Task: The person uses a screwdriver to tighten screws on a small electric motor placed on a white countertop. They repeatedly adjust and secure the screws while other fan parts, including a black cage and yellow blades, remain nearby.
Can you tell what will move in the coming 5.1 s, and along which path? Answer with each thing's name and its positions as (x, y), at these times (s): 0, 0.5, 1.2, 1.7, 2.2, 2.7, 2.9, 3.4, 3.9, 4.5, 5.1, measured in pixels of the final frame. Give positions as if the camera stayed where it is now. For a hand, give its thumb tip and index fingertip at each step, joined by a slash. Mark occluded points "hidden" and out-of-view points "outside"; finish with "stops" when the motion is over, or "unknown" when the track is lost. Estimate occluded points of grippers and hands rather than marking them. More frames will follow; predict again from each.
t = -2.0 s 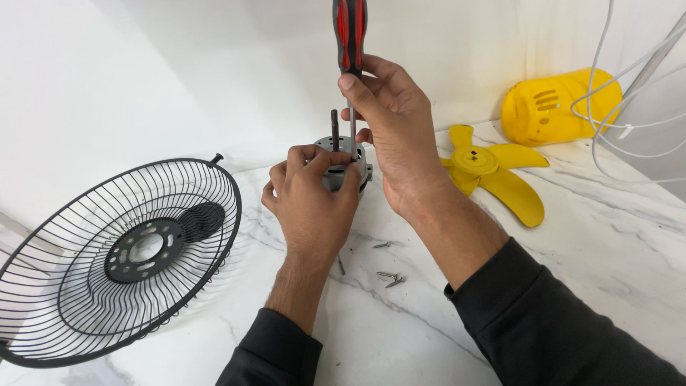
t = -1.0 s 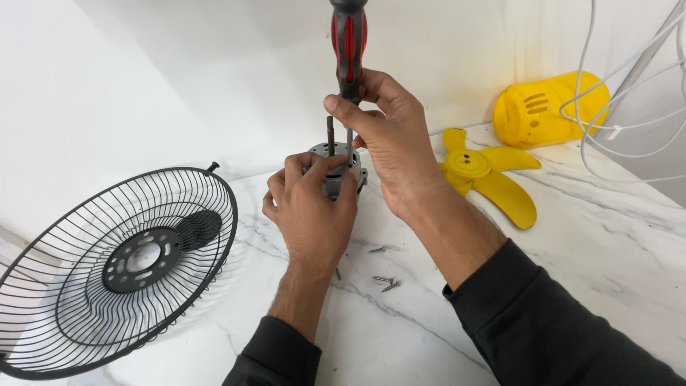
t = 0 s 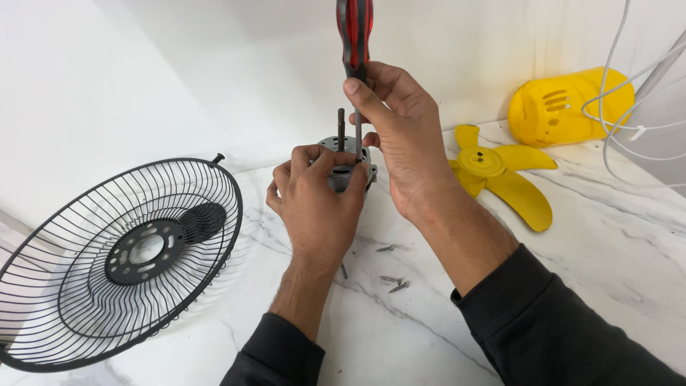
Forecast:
red and black screwdriver: (356, 62) (369, 66) (352, 65) (366, 64) (365, 59) (360, 61) (376, 63) (366, 63) (366, 62) (361, 66) (350, 67)
right hand: (346, 85)/(352, 78) (346, 90)/(363, 79) (342, 91)/(350, 82) (348, 89)/(364, 76) (361, 81)/(366, 70) (350, 86)/(361, 67) (359, 82)/(373, 71) (347, 87)/(365, 69) (355, 84)/(367, 70) (342, 96)/(357, 75) (348, 96)/(366, 74)

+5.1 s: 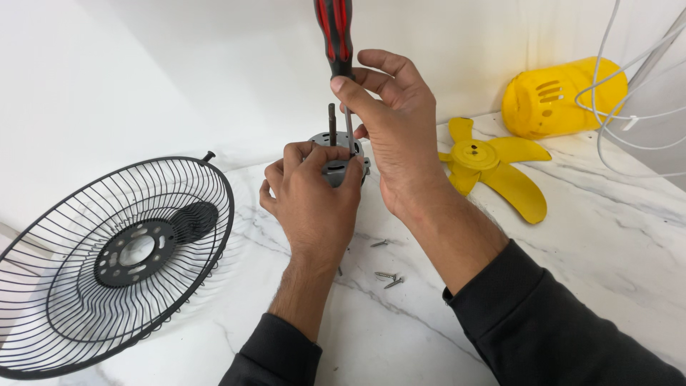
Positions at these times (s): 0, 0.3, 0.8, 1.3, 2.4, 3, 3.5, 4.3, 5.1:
red and black screwdriver: (340, 59) (353, 56) (358, 53) (363, 56) (351, 54) (345, 50) (360, 51) stops
right hand: (338, 88)/(356, 66) (344, 81)/(359, 61) (346, 76)/(364, 48) (337, 79)/(352, 74) (339, 76)/(357, 66) (340, 77)/(351, 65) (347, 72)/(362, 66) (341, 78)/(361, 67) (343, 75)/(353, 66)

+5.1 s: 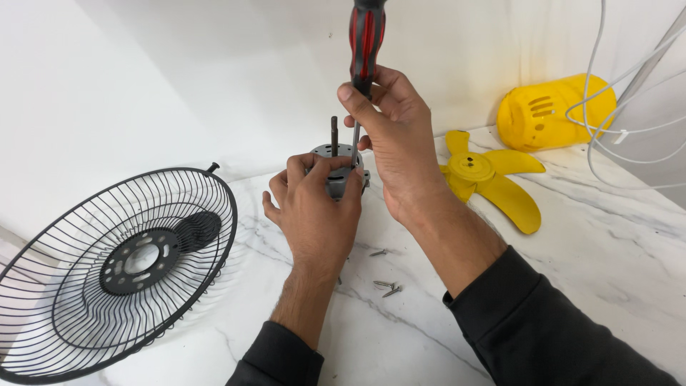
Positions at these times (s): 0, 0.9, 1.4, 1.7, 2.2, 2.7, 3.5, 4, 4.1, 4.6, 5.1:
red and black screwdriver: (362, 71) (347, 67) (349, 67) (369, 71) (355, 68) (355, 69) (336, 72) (355, 69) stops
right hand: (341, 92)/(351, 82) (343, 88)/(354, 78) (347, 86)/(349, 75) (347, 85)/(356, 77) (339, 92)/(353, 76) (344, 88)/(353, 78) (332, 96)/(352, 83) (338, 91)/(351, 85) (342, 90)/(348, 87) (350, 85)/(348, 79) (344, 93)/(355, 64)

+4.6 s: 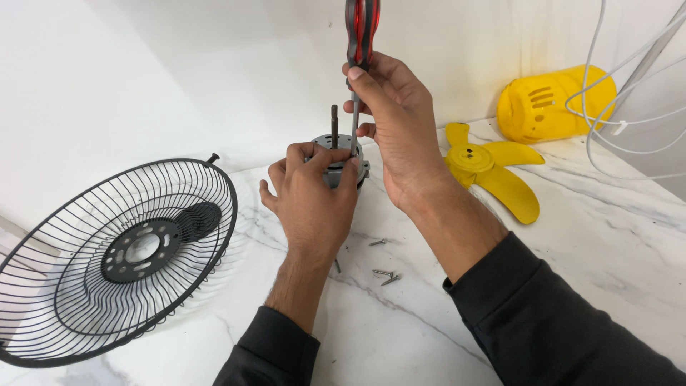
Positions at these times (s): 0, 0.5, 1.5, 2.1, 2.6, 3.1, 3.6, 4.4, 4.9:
red and black screwdriver: (359, 56) (357, 57) (356, 54) (363, 57) (358, 53) (356, 58) (352, 55) (339, 57) (347, 57)
right hand: (350, 72)/(347, 67) (344, 80)/(355, 52) (344, 76)/(359, 68) (342, 76)/(361, 66) (349, 73)/(350, 66) (339, 80)/(350, 63) (337, 76)/(343, 67) (329, 82)/(343, 75) (338, 79)/(346, 70)

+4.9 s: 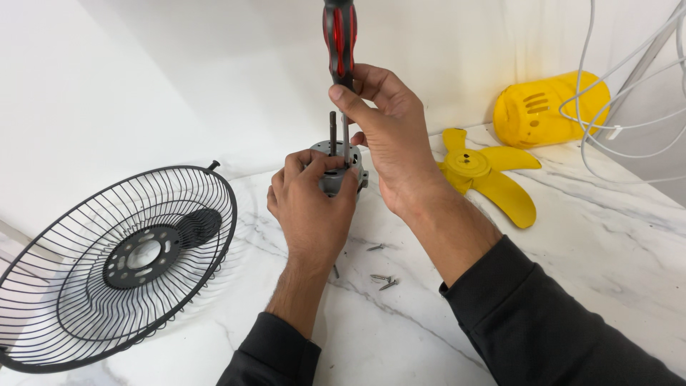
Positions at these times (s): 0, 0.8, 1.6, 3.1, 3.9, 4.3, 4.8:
red and black screwdriver: (342, 71) (375, 60) (370, 64) (344, 70) (340, 71) (346, 72) (337, 77)
left hand: (356, 176)/(343, 170) (335, 176)/(334, 166) (332, 175)/(332, 169) (334, 174)/(334, 162) (338, 177)/(337, 166) (344, 178)/(339, 162) (339, 175)/(339, 153)
right hand: (333, 92)/(342, 82) (365, 71)/(376, 67) (361, 77)/(370, 73) (335, 88)/(345, 75) (332, 91)/(342, 77) (336, 93)/(349, 75) (326, 100)/(340, 84)

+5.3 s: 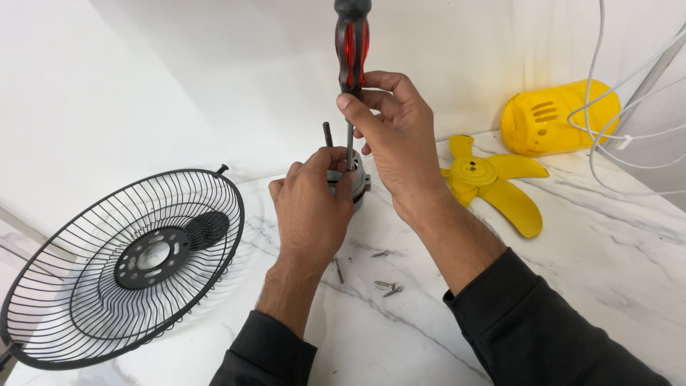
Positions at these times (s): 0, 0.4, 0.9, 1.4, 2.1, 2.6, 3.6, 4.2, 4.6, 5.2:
right hand: (340, 101)/(353, 88) (330, 113)/(345, 91) (334, 109)/(351, 93) (336, 104)/(351, 93) (337, 106)/(352, 94) (334, 109)/(345, 97) (332, 108)/(337, 95) (339, 105)/(347, 92) (346, 97)/(356, 84) (334, 104)/(346, 95)

